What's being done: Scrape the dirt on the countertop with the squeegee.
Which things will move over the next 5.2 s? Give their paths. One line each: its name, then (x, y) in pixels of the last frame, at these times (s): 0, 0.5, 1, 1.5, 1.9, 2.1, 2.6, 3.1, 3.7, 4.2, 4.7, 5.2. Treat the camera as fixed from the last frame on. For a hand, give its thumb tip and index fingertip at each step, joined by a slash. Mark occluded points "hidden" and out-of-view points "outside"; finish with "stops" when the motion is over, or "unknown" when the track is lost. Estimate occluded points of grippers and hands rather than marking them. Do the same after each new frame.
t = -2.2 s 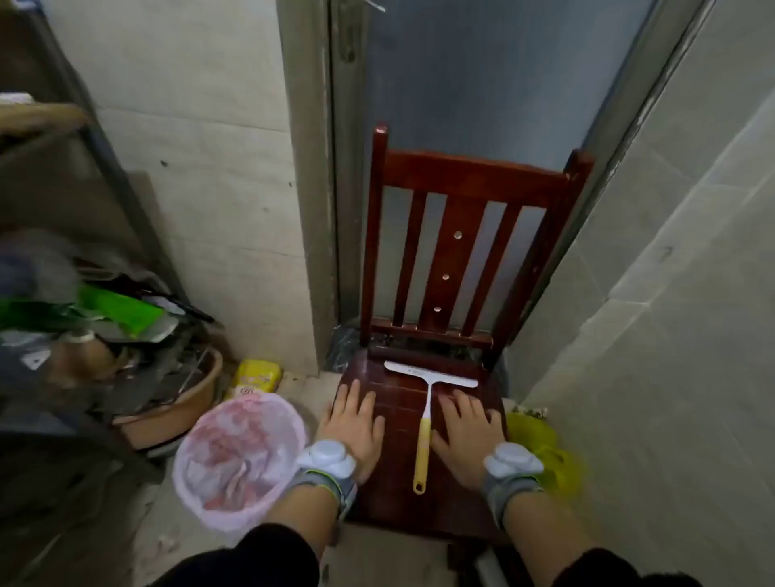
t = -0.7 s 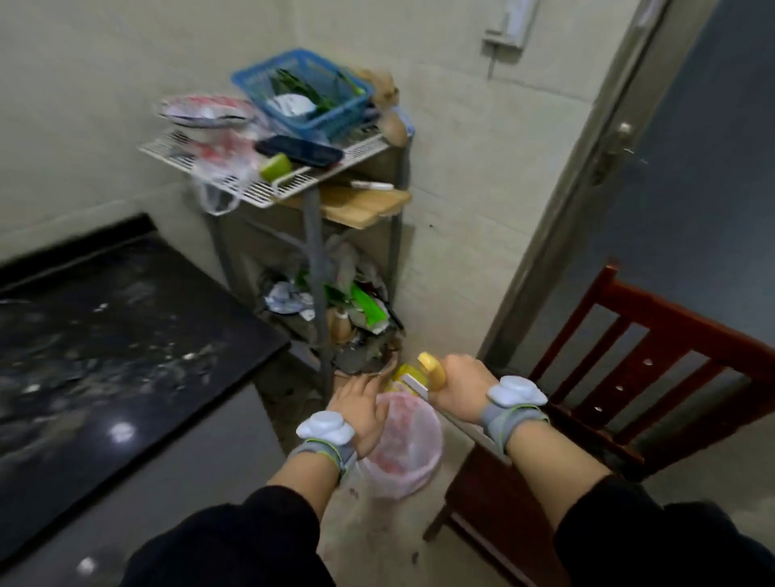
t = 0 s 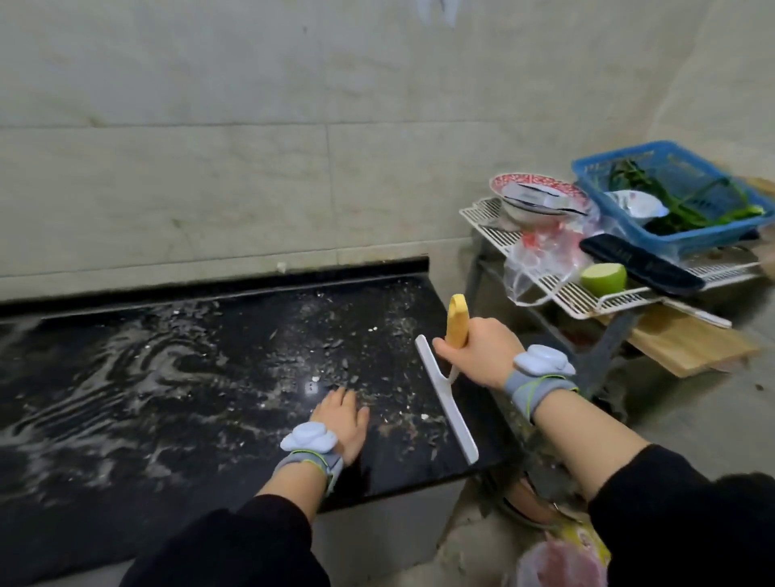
white squeegee with yellow handle: (454, 351) (405, 292) (427, 294) (415, 278) (394, 290) (406, 276) (386, 284) (382, 284) (361, 303) (356, 296) (355, 300) (403, 286)
left hand: (364, 404)/(351, 389) (321, 353)/(308, 335) (325, 335)/(321, 317) (321, 329)/(321, 317) (327, 336)/(321, 317) stops
right hand: (431, 337)/(465, 363) (392, 293)/(400, 289) (416, 292)/(423, 286) (410, 276)/(420, 276) (386, 293)/(393, 286) (400, 277)/(410, 275) (375, 282)/(381, 279) (374, 287)/(380, 279) (350, 302)/(357, 297) (353, 295)/(358, 288) (346, 299)/(351, 291) (390, 283)/(409, 288)

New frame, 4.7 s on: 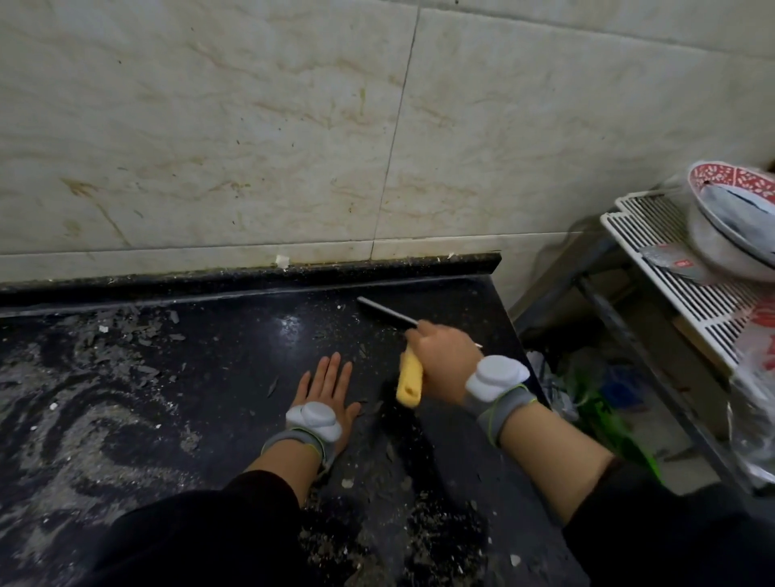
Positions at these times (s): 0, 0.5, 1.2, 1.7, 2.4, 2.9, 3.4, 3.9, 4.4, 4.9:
white squeegee with yellow handle: (414, 357) (501, 350) (483, 381) (474, 356) (375, 381) (374, 342) (364, 343) (350, 349) (357, 333) (361, 321)
left hand: (355, 396)/(344, 355) (358, 396)/(347, 357) (357, 395)/(345, 356) (341, 390)/(327, 349) (257, 392)/(232, 358) stops
right hand: (404, 362)/(408, 340) (481, 345)/(508, 352) (464, 378)/(492, 380) (457, 333)/(483, 360) (361, 394)/(373, 373) (366, 347)/(379, 335) (356, 354)/(366, 333) (344, 358)/(349, 337) (344, 340)/(344, 319) (345, 325)/(351, 314)

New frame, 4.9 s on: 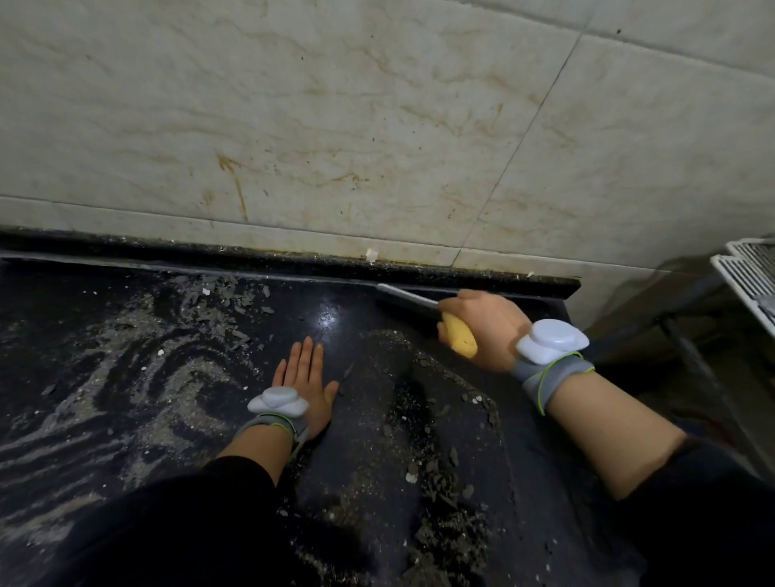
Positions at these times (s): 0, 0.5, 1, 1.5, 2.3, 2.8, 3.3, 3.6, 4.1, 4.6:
white squeegee with yellow handle: (452, 323) (443, 330) (440, 358) (565, 392) (490, 417) (540, 448) outside outside outside outside
left hand: (332, 374)/(313, 337) (332, 374)/(314, 337) (330, 374)/(313, 339) (333, 376)/(315, 340) (333, 377)/(316, 341) (332, 374)/(319, 344) (355, 479)/(337, 428) stops
right hand: (437, 324)/(441, 315) (430, 336)/(436, 329) (429, 359)/(438, 358) (556, 385)/(563, 381) (471, 410)/(493, 409) (525, 440)/(543, 435) outside outside outside (568, 567)/outside

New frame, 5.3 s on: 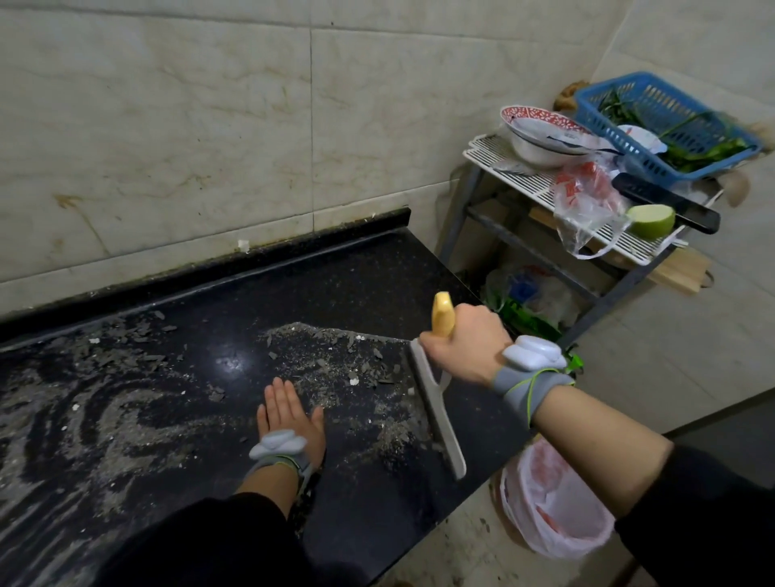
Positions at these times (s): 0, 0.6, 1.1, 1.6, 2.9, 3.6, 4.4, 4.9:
white squeegee with yellow handle: (442, 346) (406, 366) (435, 319) (392, 344) (354, 314) (326, 336) (281, 325) (277, 356)
left hand: (313, 399)/(279, 377) (318, 395)/(279, 378) (315, 401)/(280, 375) (316, 401)/(281, 376) (315, 402)/(279, 376) (266, 410)/(235, 385) (246, 428)/(213, 400) (246, 428)/(215, 400)
right hand: (421, 330)/(451, 344) (381, 350)/(409, 362) (416, 306)/(436, 311) (375, 339)/(395, 344) (340, 316)/(354, 305) (310, 339)/(316, 320) (265, 329)/(286, 327) (269, 373)/(276, 357)

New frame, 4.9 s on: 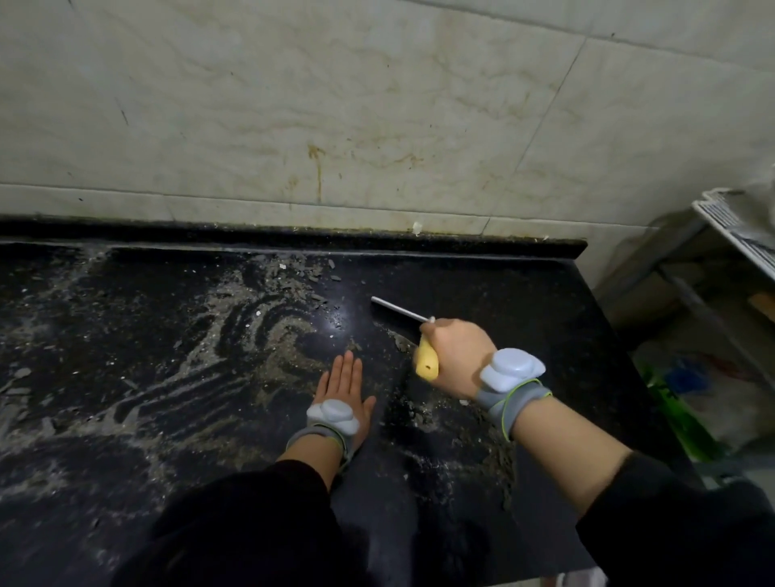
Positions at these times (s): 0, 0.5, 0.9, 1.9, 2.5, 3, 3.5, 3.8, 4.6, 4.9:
white squeegee with yellow handle: (429, 343) (502, 372) (601, 416) (547, 476) (506, 426) (433, 411) (516, 371) (434, 389) (378, 382) (467, 369)
left hand: (369, 390)/(352, 354) (373, 394)/(358, 359) (364, 440)/(345, 397) stops
right hand: (418, 355)/(426, 343) (486, 378)/(484, 347) (596, 414)/(601, 423) (522, 450)/(552, 472) (491, 388)/(520, 423) (416, 402)/(440, 411) (504, 371)/(524, 383) (422, 389)/(441, 389) (360, 385)/(374, 375) (448, 364)/(463, 358)

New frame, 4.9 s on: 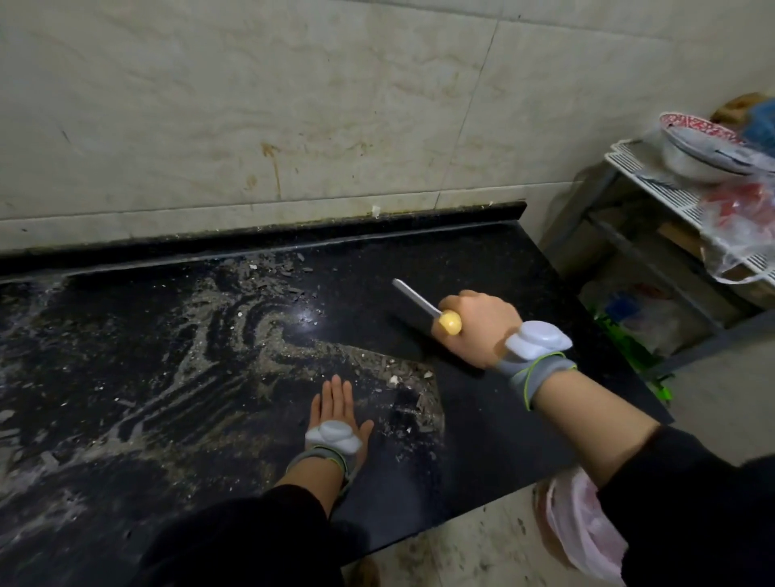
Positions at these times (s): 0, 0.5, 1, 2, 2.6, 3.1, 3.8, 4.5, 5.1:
white squeegee with yellow handle: (447, 322) (390, 365) (411, 376) (322, 330) (317, 299) (324, 297) (337, 273) (299, 278) (291, 272)
left hand: (366, 413)/(340, 376) (368, 413)/(342, 376) (366, 413)/(340, 374) (244, 403)/(214, 372) (245, 403)/(213, 370) (244, 401)/(216, 369) (220, 368)/(177, 342) stops
right hand: (431, 320)/(442, 314) (367, 355)/(392, 364) (393, 366)/(415, 376) (306, 328)/(333, 333) (308, 307)/(328, 298) (306, 301)/(314, 285) (330, 286)/(337, 274) (291, 292)/(294, 271) (285, 284)/(286, 265)

